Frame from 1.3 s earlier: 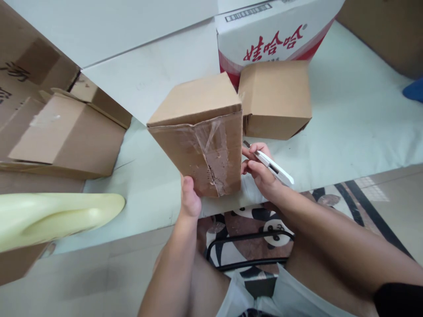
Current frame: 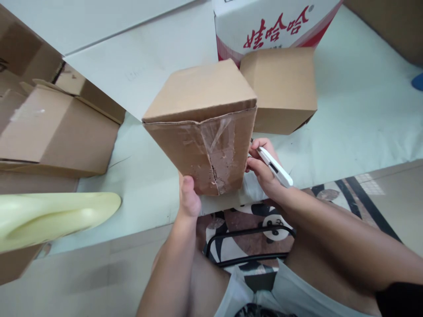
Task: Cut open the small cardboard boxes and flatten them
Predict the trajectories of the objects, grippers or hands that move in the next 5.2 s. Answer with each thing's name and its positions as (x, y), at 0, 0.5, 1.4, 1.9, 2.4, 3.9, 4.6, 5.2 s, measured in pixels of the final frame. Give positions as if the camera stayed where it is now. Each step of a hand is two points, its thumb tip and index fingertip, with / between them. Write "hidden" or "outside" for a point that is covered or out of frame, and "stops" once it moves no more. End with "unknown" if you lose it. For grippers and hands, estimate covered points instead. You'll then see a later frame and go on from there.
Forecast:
small brown taped cardboard box: (205, 126) (208, 125) (199, 125) (195, 130) (203, 139) (193, 136) (196, 130) (210, 135)
white utility knife: (274, 165) (268, 163) (263, 171) (262, 187) (254, 182) (272, 171) (285, 182) (264, 196)
left hand: (179, 178)/(190, 154) (181, 178)/(189, 152) (177, 175)/(185, 150) (172, 157)/(201, 151) (175, 157)/(191, 149) (157, 163)/(171, 154) (154, 161)/(171, 154) (149, 157)/(180, 154)
right hand: (244, 161)/(253, 151) (243, 161)/(251, 152) (240, 167)/(247, 156) (237, 182)/(243, 171) (241, 178)/(237, 174) (247, 162)/(253, 155) (256, 167)/(262, 165) (247, 181)/(249, 185)

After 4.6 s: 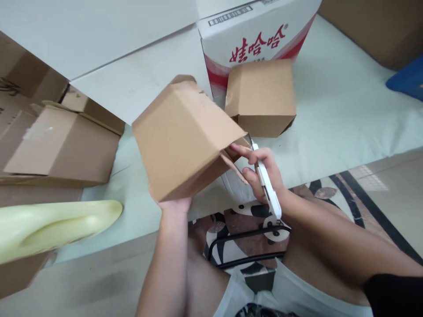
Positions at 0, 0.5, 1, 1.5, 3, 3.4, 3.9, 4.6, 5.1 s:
small brown taped cardboard box: (187, 139) (200, 143) (192, 172) (215, 200) (199, 169) (199, 170) (199, 170) (203, 174) (203, 174)
white utility knife: (266, 182) (251, 196) (280, 223) (256, 185) (271, 183) (270, 183) (271, 184) (268, 188) (269, 187)
left hand: (151, 169)/(167, 162) (146, 166)/(175, 161) (141, 166)/(162, 159) unknown
right hand: (242, 170)/(246, 168) (235, 183)/(236, 186) (250, 205)/(259, 216) (240, 180)/(244, 175) (240, 174)/(246, 172) (239, 174)/(245, 173) (241, 176)/(246, 175) (238, 181)/(242, 180) (238, 178)/(243, 179)

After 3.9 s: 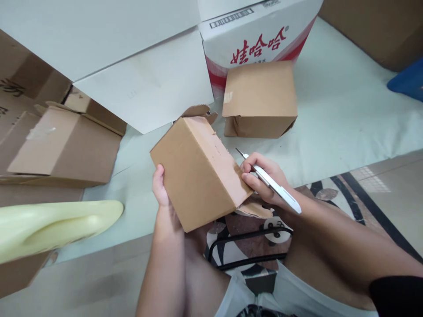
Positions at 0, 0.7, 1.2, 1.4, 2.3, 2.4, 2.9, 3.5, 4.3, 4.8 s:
small brown taped cardboard box: (200, 171) (204, 175) (204, 175) (199, 168) (179, 155) (187, 154) (205, 146) (202, 150) (197, 151) (192, 151)
white utility knife: (272, 185) (269, 189) (270, 188) (288, 174) (251, 203) (244, 192) (269, 173) (269, 194) (251, 203) (259, 182)
left hand: (159, 163)/(175, 158) (166, 164)/(180, 160) (165, 164)/(181, 161) (156, 165)/(174, 159) (143, 171)/(158, 157) (149, 169)/(159, 159) (158, 167)/(163, 174) (149, 167)/(160, 167) (144, 169)/(155, 170) (142, 170)/(154, 169)
right hand: (242, 176)/(247, 175) (239, 181)/(243, 181) (239, 179)/(244, 180) (254, 159)/(260, 162) (220, 210)/(239, 191) (222, 195)/(235, 183) (242, 162)/(252, 156) (246, 182)/(250, 185) (230, 190)/(232, 194) (238, 175)/(244, 167)

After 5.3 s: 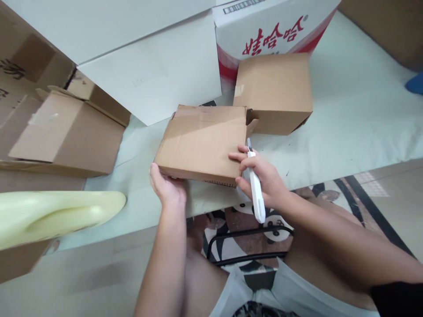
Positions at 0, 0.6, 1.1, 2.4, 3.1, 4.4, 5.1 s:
left hand: (151, 163)/(164, 161) (152, 163)/(164, 157) (152, 164)/(164, 153) (152, 166)/(166, 156) (151, 165)/(165, 156) (152, 166)/(167, 153) (152, 165)/(165, 151)

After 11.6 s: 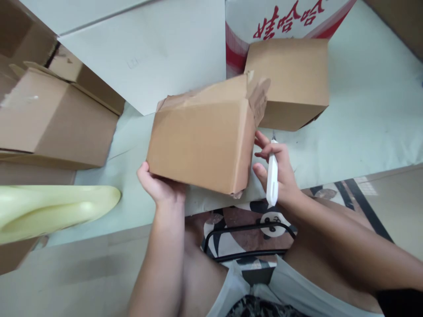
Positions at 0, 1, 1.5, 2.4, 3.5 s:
small brown taped cardboard box: (205, 138) (241, 111) (240, 111) (246, 117) (218, 112)
white utility knife: (272, 174) (277, 177) (280, 179) (254, 193) (311, 150)
left hand: (144, 159)/(163, 152) (176, 153)/(192, 152) (179, 153)/(194, 149) (180, 157)/(192, 155) (167, 164)/(179, 147)

